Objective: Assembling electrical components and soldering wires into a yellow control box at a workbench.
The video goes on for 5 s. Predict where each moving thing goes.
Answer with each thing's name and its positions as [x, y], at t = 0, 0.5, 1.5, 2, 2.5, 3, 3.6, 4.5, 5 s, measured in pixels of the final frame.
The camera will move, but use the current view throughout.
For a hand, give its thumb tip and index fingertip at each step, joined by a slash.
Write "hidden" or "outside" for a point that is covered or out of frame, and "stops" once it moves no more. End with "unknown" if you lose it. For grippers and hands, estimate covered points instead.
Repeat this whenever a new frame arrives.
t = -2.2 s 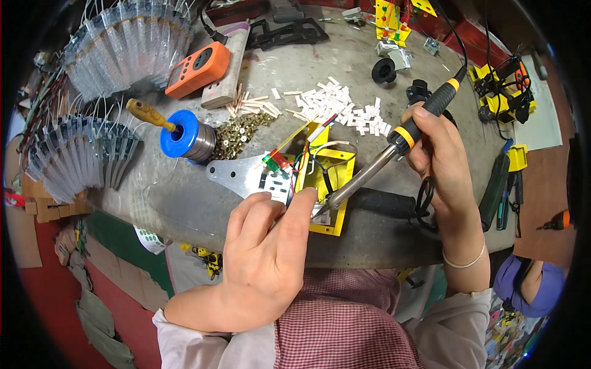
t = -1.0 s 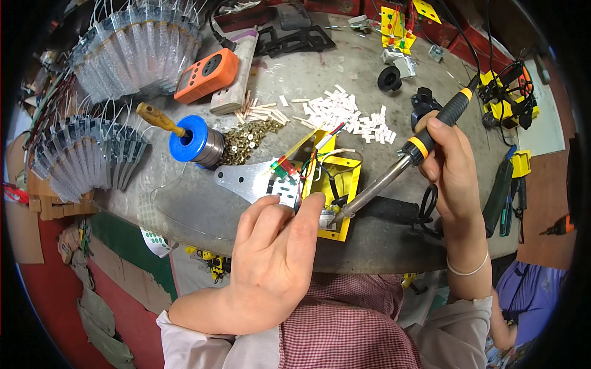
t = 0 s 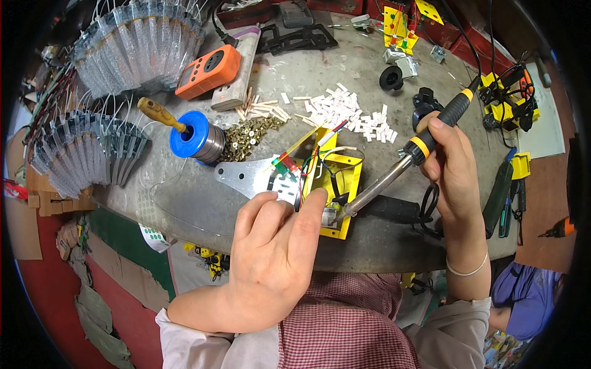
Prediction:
black and yellow soldering iron: [419, 147] [421, 145] [404, 139] [402, 140] [403, 140] [400, 141] stops
strand of solder wire: [171, 214] [164, 219] [146, 221] [150, 216] [147, 219] [146, 217] [163, 217] stops
left hand: [298, 232]/[321, 191] [285, 246]/[292, 206] [288, 238]/[298, 232] [290, 240]/[302, 230] [294, 238]/[306, 227] [299, 236]/[310, 227] [326, 155]/[342, 129] [311, 237]/[329, 223] [310, 241]/[333, 212]
right hand: [433, 119]/[424, 134] [435, 118]/[426, 133] [414, 110]/[408, 133] [410, 111]/[407, 138] [411, 110]/[408, 135] [408, 108]/[405, 137] [401, 108]/[413, 157] [402, 111]/[414, 160] [402, 110]/[409, 153]

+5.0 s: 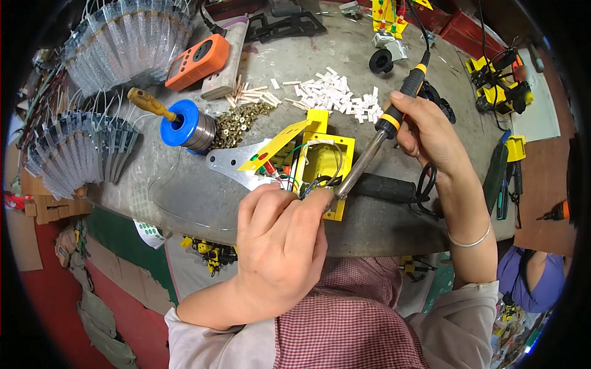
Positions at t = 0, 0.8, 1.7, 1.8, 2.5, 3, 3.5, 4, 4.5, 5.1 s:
black and yellow soldering iron: [390, 121] [410, 112] [414, 113] [414, 112] [415, 109] outside [307, 2] outside stops
silver and white thermostat switch: [329, 201] [325, 203] [326, 203] [326, 203] [329, 203] [326, 202] [324, 202] [321, 202] [314, 198] [309, 191]
left hand: [306, 225]/[327, 192] [305, 225]/[322, 182] [300, 225]/[325, 180] [300, 225]/[325, 180] [301, 224]/[328, 179] [304, 227]/[327, 184] [306, 225]/[333, 178] [299, 226]/[324, 179] [299, 224]/[319, 200] [272, 196]/[288, 188]
right hand: [393, 90]/[402, 133] [414, 81]/[418, 116] [419, 83]/[419, 112] [420, 82]/[419, 113] [423, 79]/[424, 111] outside [318, 5]/outside [472, 119]/[447, 92] [332, 224]/[342, 190] [315, 208]/[330, 183]

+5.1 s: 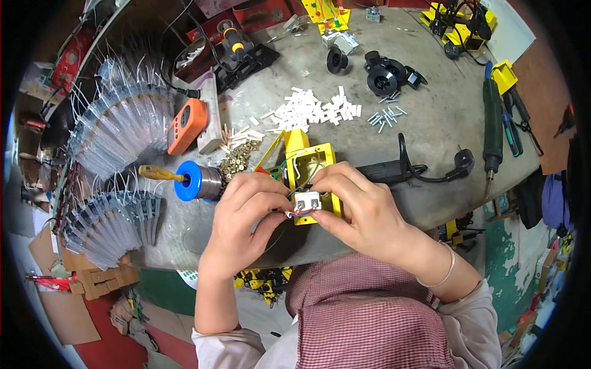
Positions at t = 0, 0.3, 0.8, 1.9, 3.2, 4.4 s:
silver and white thermostat switch: [307, 202] [305, 194] [307, 195] [300, 194] [303, 202] [328, 188]
left hand: [279, 217]/[285, 206] [278, 203]/[281, 198] [284, 203]/[292, 201] [291, 208]/[298, 202] [282, 226]/[287, 218] [301, 206]/[299, 205]
right hand: [317, 215]/[322, 190] [314, 205]/[323, 182] [314, 208]/[325, 184] [304, 211]/[318, 187] [316, 217]/[322, 193] [341, 197]/[338, 177]

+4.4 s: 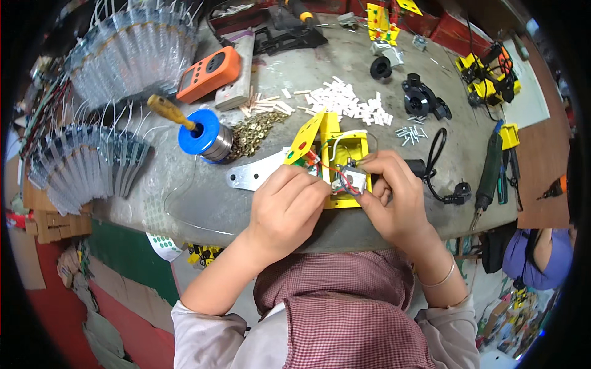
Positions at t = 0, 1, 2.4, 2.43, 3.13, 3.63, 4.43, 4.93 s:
silver and white thermostat switch: [352, 181] [335, 183] [333, 185] [332, 185] [335, 187] [334, 185] [334, 188] [331, 189]
left hand: [316, 193]/[323, 190] [315, 200]/[328, 197] [309, 199]/[322, 195] [309, 200]/[321, 195] [310, 199]/[320, 191] [308, 195]/[321, 191] [311, 199]/[324, 197] [308, 201]/[318, 197]
right hand: [358, 193]/[365, 173] [343, 198]/[353, 176] [343, 200]/[350, 178] [343, 200]/[350, 178] [345, 202]/[351, 177] [343, 201]/[352, 178] [340, 205]/[350, 178] [342, 205]/[350, 182]

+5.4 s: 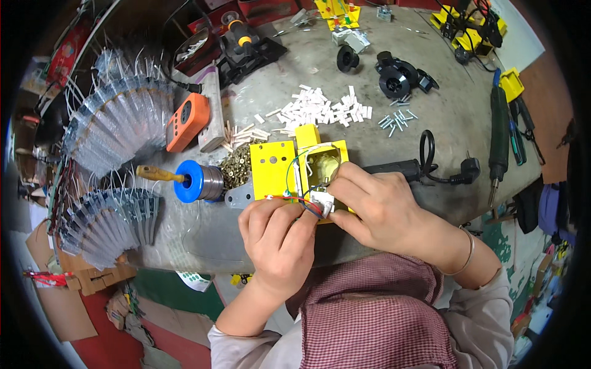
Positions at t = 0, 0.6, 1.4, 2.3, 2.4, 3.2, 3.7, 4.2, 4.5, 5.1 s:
yellow cover plate with indicator lights: [274, 169] [280, 175] [282, 236] [262, 248] [265, 240] [305, 249] stops
silver and white thermostat switch: [321, 203] [332, 196] [330, 196] [336, 201] [332, 200] [332, 210] [327, 208] [333, 208] [335, 208] [338, 189]
yellow control box with metal plate and handle: [324, 177] [330, 179] [328, 180] [328, 180] [328, 180] [328, 180] [328, 180] [331, 183] [334, 184] [336, 182]
left hand: [306, 217]/[309, 214] [260, 210]/[272, 180] [259, 244]/[266, 233] [242, 241]/[250, 196] [266, 224]/[275, 175] [316, 224]/[317, 203] [319, 228]/[311, 202] [324, 232]/[304, 190] [326, 238]/[312, 182] [331, 240]/[315, 186]
right hand: [335, 218]/[335, 197] [344, 213]/[342, 189] [346, 209]/[340, 184] [357, 209]/[344, 179] [355, 207]/[339, 181] [350, 209]/[350, 195] [334, 206]/[338, 179] [344, 224]/[345, 187] [343, 231]/[340, 186] [346, 207]/[339, 168]

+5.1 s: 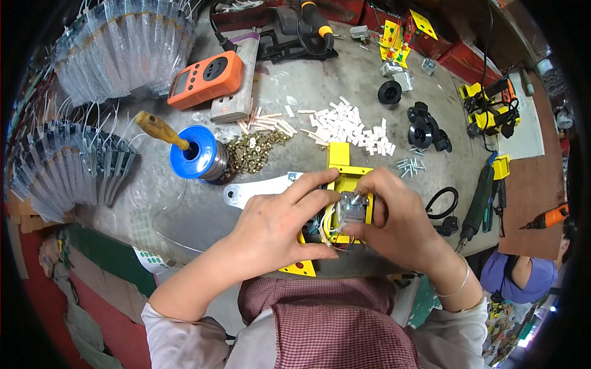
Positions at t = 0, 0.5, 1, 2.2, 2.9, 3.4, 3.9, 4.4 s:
yellow cover plate with indicator lights: [299, 264] [282, 252] [276, 267] [318, 257] [334, 241] [341, 241] [343, 245] [343, 246]
left hand: [329, 256]/[331, 201] [304, 272]/[303, 215] [281, 280]/[283, 269] [337, 252]/[334, 200] [348, 228]/[333, 191] [344, 229]/[334, 195] [348, 229]/[341, 195] [356, 239]/[349, 196]
right hand: [351, 228]/[361, 192] [360, 227]/[366, 194] [360, 223]/[365, 194] [347, 232]/[356, 198] [356, 230]/[376, 169] [353, 235]/[373, 175] [351, 240]/[372, 174] [354, 242]/[369, 179]

